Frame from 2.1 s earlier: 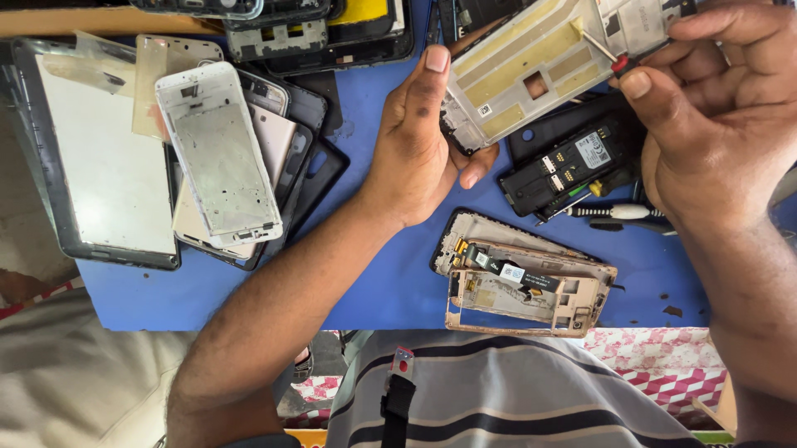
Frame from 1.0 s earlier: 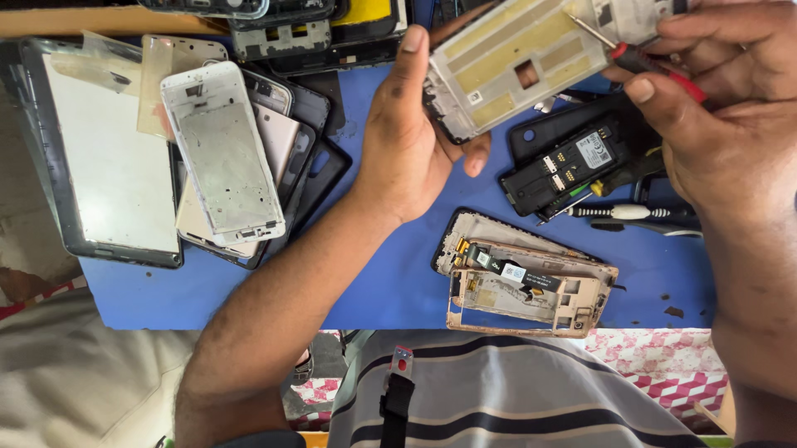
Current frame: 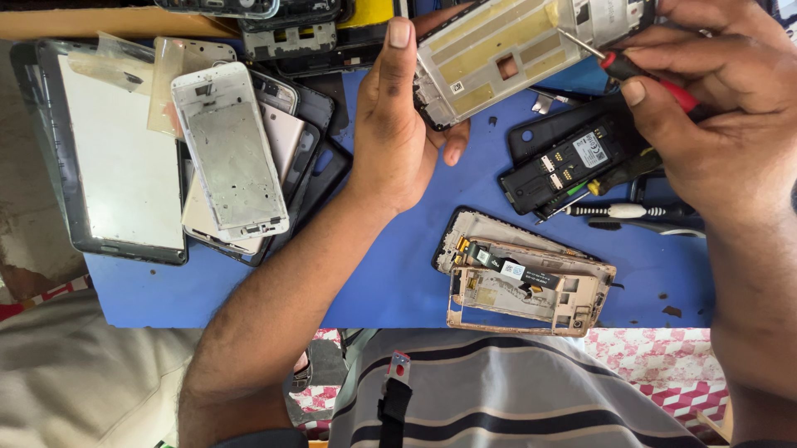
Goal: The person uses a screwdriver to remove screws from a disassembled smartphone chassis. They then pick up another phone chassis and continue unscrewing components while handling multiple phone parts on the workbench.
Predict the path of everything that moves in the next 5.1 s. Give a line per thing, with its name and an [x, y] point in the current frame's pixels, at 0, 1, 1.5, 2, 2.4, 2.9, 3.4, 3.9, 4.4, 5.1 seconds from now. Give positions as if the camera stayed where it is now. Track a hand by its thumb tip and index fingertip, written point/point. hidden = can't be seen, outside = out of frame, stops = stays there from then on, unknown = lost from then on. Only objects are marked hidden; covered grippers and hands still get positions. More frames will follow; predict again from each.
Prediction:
red and black screwdriver: [624, 68] [626, 79] [597, 80] [583, 88] [573, 84] [594, 84] [595, 82] [568, 82] [605, 70] [579, 76]
left hand: [389, 30]/[466, 23] [410, 37]/[475, 28] [390, 34]/[457, 20] [384, 29]/[452, 17] [387, 25]/[456, 14] [400, 36]/[462, 24] [397, 38]/[459, 23] [403, 37]/[462, 22] [390, 29]/[454, 13] [389, 30]/[454, 15]
right hand: [628, 77]/[642, 55] [632, 87]/[640, 62] [624, 107]/[622, 71] [594, 102]/[603, 82] [592, 104]/[584, 94] [605, 102]/[614, 81] [614, 104]/[620, 83] [583, 100]/[580, 84] [619, 86]/[627, 69] [593, 99]/[582, 80]

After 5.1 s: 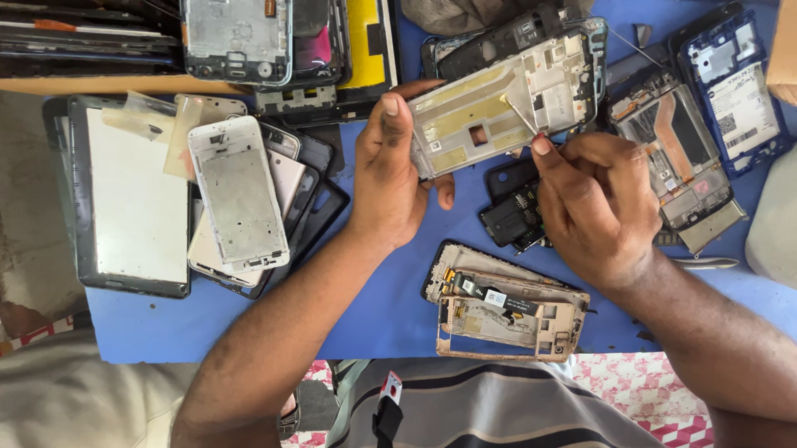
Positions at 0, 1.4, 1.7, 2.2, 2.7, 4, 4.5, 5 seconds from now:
silver phone chassis with yellow adhesive: [498, 106] [477, 139] [476, 143] [474, 142] [475, 142] [477, 135] stops
red and black screwdriver: [539, 137] [548, 154] [549, 157] [546, 155] [543, 154] [555, 151] [561, 150] [556, 155]
left hand: [385, 103]/[437, 89] [405, 96]/[446, 109] [408, 100]/[444, 111] [410, 104]/[443, 115] [412, 105]/[440, 117] [371, 91]/[445, 101] [367, 91]/[454, 94] [363, 97]/[458, 98]
right hand: [553, 154]/[540, 141] [547, 158]/[549, 145] [541, 161]/[546, 147] [537, 155]/[548, 145] [536, 159]/[546, 146] [551, 155]/[554, 135] [562, 156]/[568, 135] [553, 154]/[563, 141]

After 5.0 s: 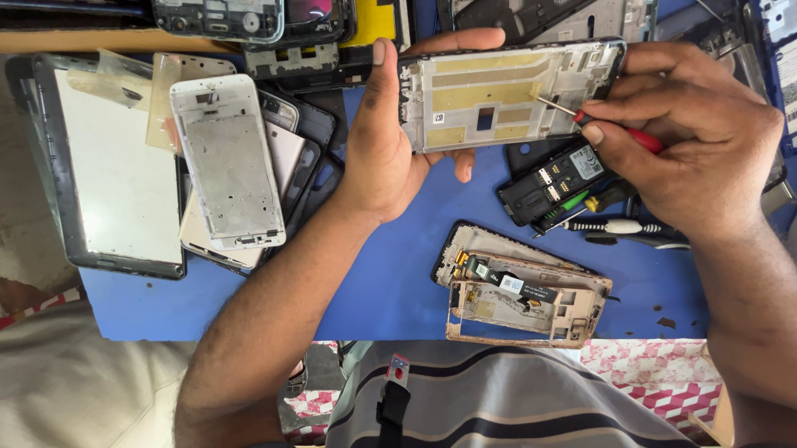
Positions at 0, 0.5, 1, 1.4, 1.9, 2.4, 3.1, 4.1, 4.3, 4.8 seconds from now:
silver phone chassis with yellow adhesive: [509, 96] [534, 110] [517, 92] [510, 88] [510, 91] stops
red and black screwdriver: [594, 123] [594, 121] [607, 108] [604, 111] [604, 108] [606, 108] [604, 109] [600, 110] stops
left hand: [373, 48]/[486, 52] [402, 56]/[503, 68] [378, 44]/[477, 53] [369, 38]/[463, 52] [374, 55]/[465, 57] [385, 65]/[472, 53] [394, 68]/[473, 59] [399, 79]/[480, 68] [401, 80]/[479, 75] [398, 86]/[474, 67]
right hand: [590, 122]/[605, 107] [596, 132]/[607, 108] [599, 115]/[627, 94] [598, 117]/[629, 101] [606, 114]/[631, 97] [604, 112]/[623, 99] [604, 109]/[624, 102] [596, 108]/[624, 110] [594, 106]/[624, 112] [593, 108]/[616, 109]

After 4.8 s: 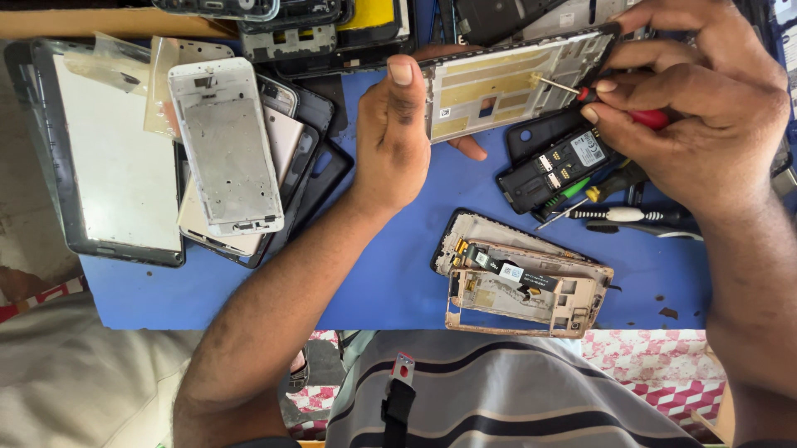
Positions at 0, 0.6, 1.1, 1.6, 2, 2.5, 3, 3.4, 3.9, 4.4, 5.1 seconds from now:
red and black screwdriver: [598, 98] [596, 98] [594, 98] [592, 98] [592, 98] [591, 96] [599, 98] [597, 98] [599, 97] [598, 102] [621, 87]
left hand: [398, 72]/[475, 55] [400, 57]/[470, 53] [401, 59]/[472, 51] [403, 60]/[473, 52] [406, 61]/[473, 52] [399, 47]/[473, 47] [382, 20]/[461, 38] [382, 26]/[458, 33] [388, 23]/[458, 41] [380, 18]/[458, 30] [372, 30]/[451, 39]
right hand: [595, 96]/[619, 97] [594, 102]/[617, 96] [590, 102]/[618, 100] [585, 100]/[611, 94] [590, 101]/[614, 99] [593, 107]/[612, 92] [597, 108]/[617, 89] [602, 113]/[620, 94] [606, 114]/[624, 101] [598, 113]/[621, 105] [622, 87]/[664, 39]

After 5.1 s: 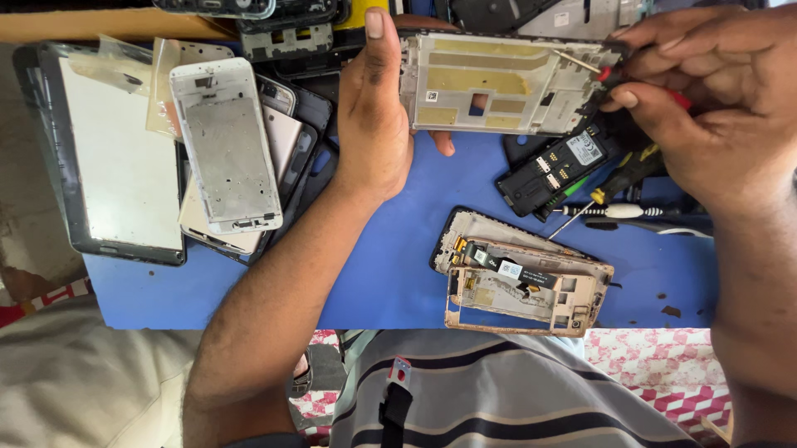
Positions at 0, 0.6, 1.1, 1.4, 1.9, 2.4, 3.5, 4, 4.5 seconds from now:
silver phone chassis with yellow adhesive: [508, 83] [531, 104] [550, 84] [528, 84] [509, 91] [508, 90] [526, 95] [548, 83] [557, 76]
red and black screwdriver: [618, 80] [724, 42] [703, 95] [639, 160] [619, 187] [614, 186] [660, 111] [694, 81] [715, 70]
yellow adhesive strip: [479, 80] [479, 80] [479, 80] [479, 80] [504, 91] [510, 110] [519, 97] [508, 91] [501, 88]
left hand: [370, 28]/[448, 37] [378, 42]/[445, 51] [482, 145]/[412, 58] [578, 183]/[537, 142] [555, 160]/[519, 146] [537, 139]/[513, 131] [513, 117]/[490, 119] [495, 118]/[470, 127] [490, 128]/[462, 137]
right hand: [619, 80]/[659, 32] [640, 89]/[663, 57] [615, 108]/[631, 101] [591, 145]/[613, 119] [573, 160]/[598, 134] [570, 149]/[598, 129] [607, 108]/[629, 102] [626, 97]/[651, 96] [639, 81]/[665, 90]

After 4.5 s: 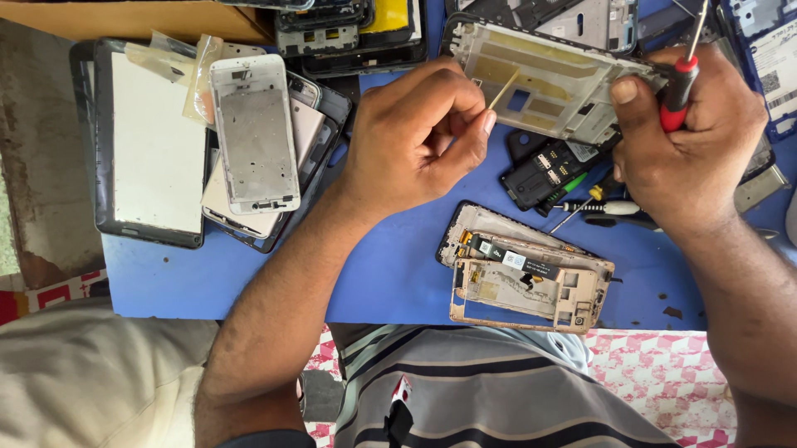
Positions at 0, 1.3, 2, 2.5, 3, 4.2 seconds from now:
silver phone chassis with yellow adhesive: [550, 81] [567, 72] [595, 30] [539, 67] [511, 82] [514, 117]
red and black screwdriver: [685, 72] [717, 46] [731, 71] [644, 147] [603, 168] [651, 129]
left hand: [492, 117]/[468, 123] [481, 140]/[458, 146] [502, 116]/[466, 104] [478, 78]/[447, 36] [475, 70]/[438, 53] [524, 158]/[530, 138]
right hand: [621, 81]/[644, 93] [650, 62]/[654, 77] [670, 86]/[669, 92] [597, 131]/[627, 136] [558, 144]/[593, 142] [576, 152]/[596, 113]

